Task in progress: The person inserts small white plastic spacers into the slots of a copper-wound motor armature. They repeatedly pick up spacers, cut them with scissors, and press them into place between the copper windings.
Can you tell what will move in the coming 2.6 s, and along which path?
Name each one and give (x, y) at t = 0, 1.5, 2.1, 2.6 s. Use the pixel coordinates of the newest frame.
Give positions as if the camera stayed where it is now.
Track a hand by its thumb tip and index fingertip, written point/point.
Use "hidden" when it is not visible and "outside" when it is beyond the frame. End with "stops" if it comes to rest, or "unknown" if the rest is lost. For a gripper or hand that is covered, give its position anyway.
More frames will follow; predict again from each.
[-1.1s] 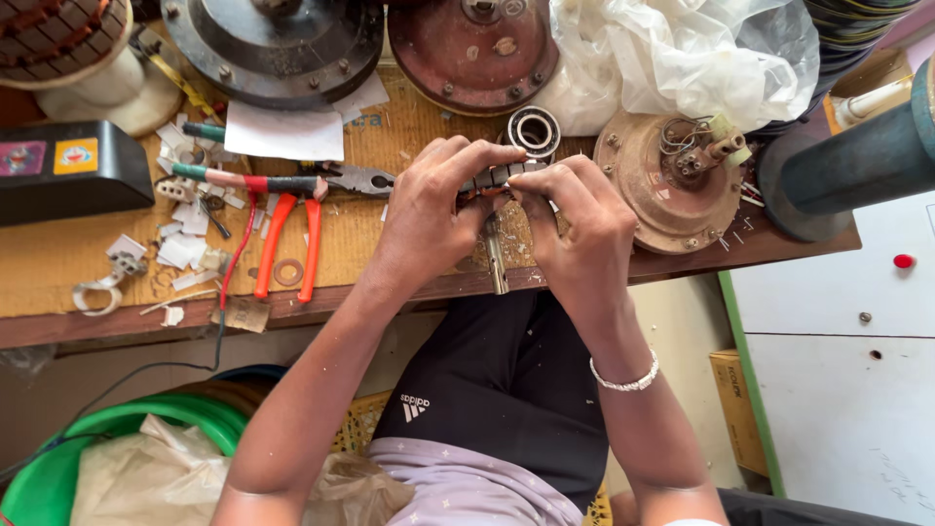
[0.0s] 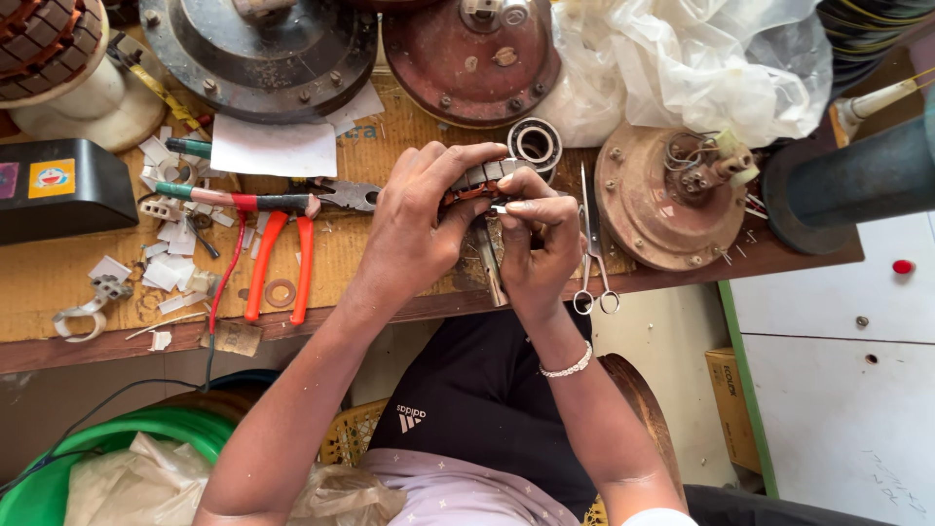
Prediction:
copper-wound motor armature with steel shaft: (482, 187) (486, 194) (515, 168) (560, 229)
small white plastic spacer: (498, 209) (512, 187) (538, 168) (586, 239)
left hand: (481, 203)/(498, 148) (495, 204)/(509, 150) (520, 180)/(523, 111) (561, 251)/(569, 204)
right hand: (502, 209)/(519, 206) (524, 190)/(526, 174) (548, 183)/(559, 163) (593, 249)/(608, 236)

